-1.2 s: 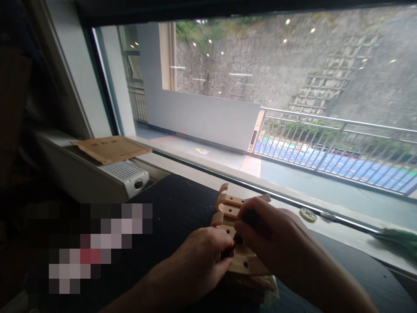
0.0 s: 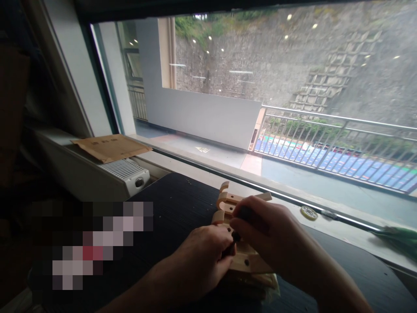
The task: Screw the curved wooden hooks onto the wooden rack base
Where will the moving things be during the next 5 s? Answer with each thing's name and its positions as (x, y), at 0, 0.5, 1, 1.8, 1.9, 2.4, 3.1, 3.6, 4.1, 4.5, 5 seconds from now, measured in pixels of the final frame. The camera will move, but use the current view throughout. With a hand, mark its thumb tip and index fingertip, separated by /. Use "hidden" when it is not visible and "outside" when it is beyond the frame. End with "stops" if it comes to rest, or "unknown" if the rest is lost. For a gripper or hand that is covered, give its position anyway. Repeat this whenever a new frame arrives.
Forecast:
black and red handled screwdriver: (246, 217) (249, 221) (233, 224) (251, 227) (246, 222) (246, 219) (244, 222) (246, 216) (251, 221) (246, 224) (247, 231)
right hand: (238, 222)/(238, 228) (241, 224)/(240, 228) (227, 233)/(234, 238) (238, 231)/(232, 222) (237, 228)/(236, 230) (237, 221)/(242, 226) (234, 228)/(234, 223) (236, 218)/(244, 225) (239, 220)/(243, 223) (238, 224)/(239, 229) (240, 229)/(238, 234)

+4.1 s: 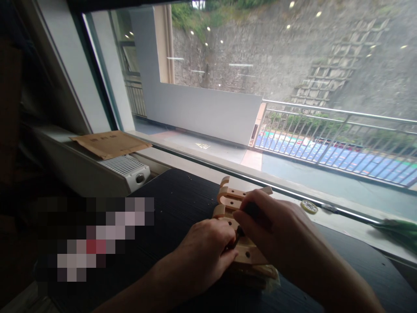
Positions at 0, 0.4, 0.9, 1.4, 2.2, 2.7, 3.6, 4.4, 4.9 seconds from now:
black and red handled screwdriver: (251, 214) (247, 217) (247, 223) (246, 216) (255, 218) (248, 212) (253, 218) (249, 214) (252, 212)
right hand: (239, 213)/(243, 216) (238, 217)/(239, 222) (240, 222)/(238, 227) (239, 218)/(242, 225) (236, 220)/(236, 216) (233, 214)/(239, 215) (242, 218)/(235, 216) (238, 220)/(235, 218) (242, 212)/(242, 213)

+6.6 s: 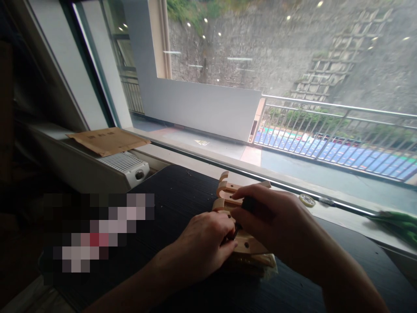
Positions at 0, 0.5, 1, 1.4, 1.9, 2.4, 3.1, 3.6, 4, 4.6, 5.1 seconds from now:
black and red handled screwdriver: (251, 208) (253, 210) (251, 208) (246, 204) (245, 207) (242, 201) (240, 205) (242, 201) (241, 201) (244, 205) (242, 207)
left hand: (235, 239)/(234, 244) (234, 240)/(233, 245) (233, 240)/(230, 246) (233, 240)/(232, 245) (231, 242)/(234, 245) (231, 237)/(228, 247) (230, 240)/(234, 242) (231, 244)/(227, 250) (232, 242)/(228, 248) (232, 241)/(233, 244) (233, 241)/(236, 243)
right hand: (236, 211)/(231, 204) (238, 211)/(236, 210) (241, 208)/(235, 207) (234, 209)/(233, 206) (234, 212)/(234, 212) (234, 205)/(236, 207) (232, 206)/(241, 209) (232, 204)/(238, 206) (231, 204)/(236, 204) (235, 207)/(236, 206) (234, 208)/(239, 213)

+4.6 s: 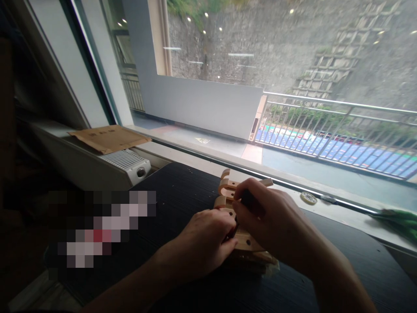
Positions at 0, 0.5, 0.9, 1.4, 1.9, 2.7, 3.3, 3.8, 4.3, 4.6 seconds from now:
black and red handled screwdriver: (246, 202) (245, 204) (242, 207) (244, 204) (234, 207) (245, 209) (236, 229) (235, 227) (234, 225) (236, 221)
left hand: (234, 238)/(235, 240) (235, 238)/(237, 239) (235, 237)/(240, 239) (234, 237)/(239, 237) (236, 237)/(242, 237) (229, 249)/(237, 240) (231, 248)/(236, 234) (229, 244)/(230, 243) stops
right hand: (237, 204)/(238, 203) (236, 205)/(241, 210) (236, 212)/(240, 213) (236, 208)/(238, 209) (230, 214)/(236, 219) (239, 206)/(242, 212) (253, 235)/(244, 241) unknown

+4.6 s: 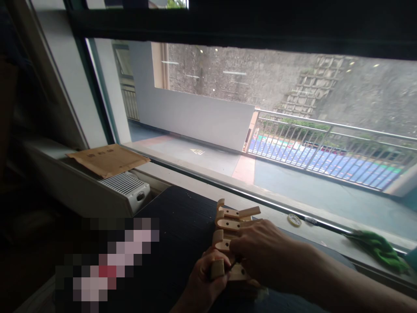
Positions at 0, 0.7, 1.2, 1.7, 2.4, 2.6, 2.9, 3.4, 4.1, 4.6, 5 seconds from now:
right hand: (244, 259)/(244, 265) (237, 261)/(241, 265) (237, 257)/(244, 261) (236, 262)/(243, 264) (237, 257)/(235, 258) (235, 257)/(238, 258) (240, 255)/(240, 258) (241, 255)/(245, 263) (237, 257)/(245, 259) (234, 258)/(240, 260) (240, 259)/(245, 264)

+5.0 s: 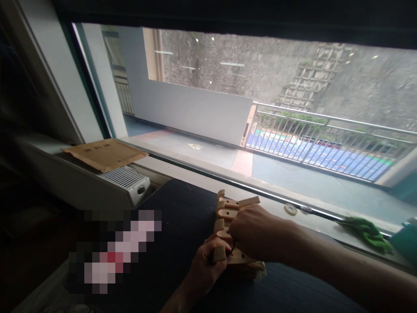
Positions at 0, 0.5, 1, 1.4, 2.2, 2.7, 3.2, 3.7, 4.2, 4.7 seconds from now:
right hand: (241, 241)/(245, 246) (235, 239)/(240, 244) (232, 243)/(240, 244) (238, 238)/(241, 241) (242, 238)/(241, 240) (242, 239)/(244, 244) (235, 244)/(234, 248) (235, 242)/(240, 246) (235, 244)/(240, 247) (234, 239)/(241, 244)

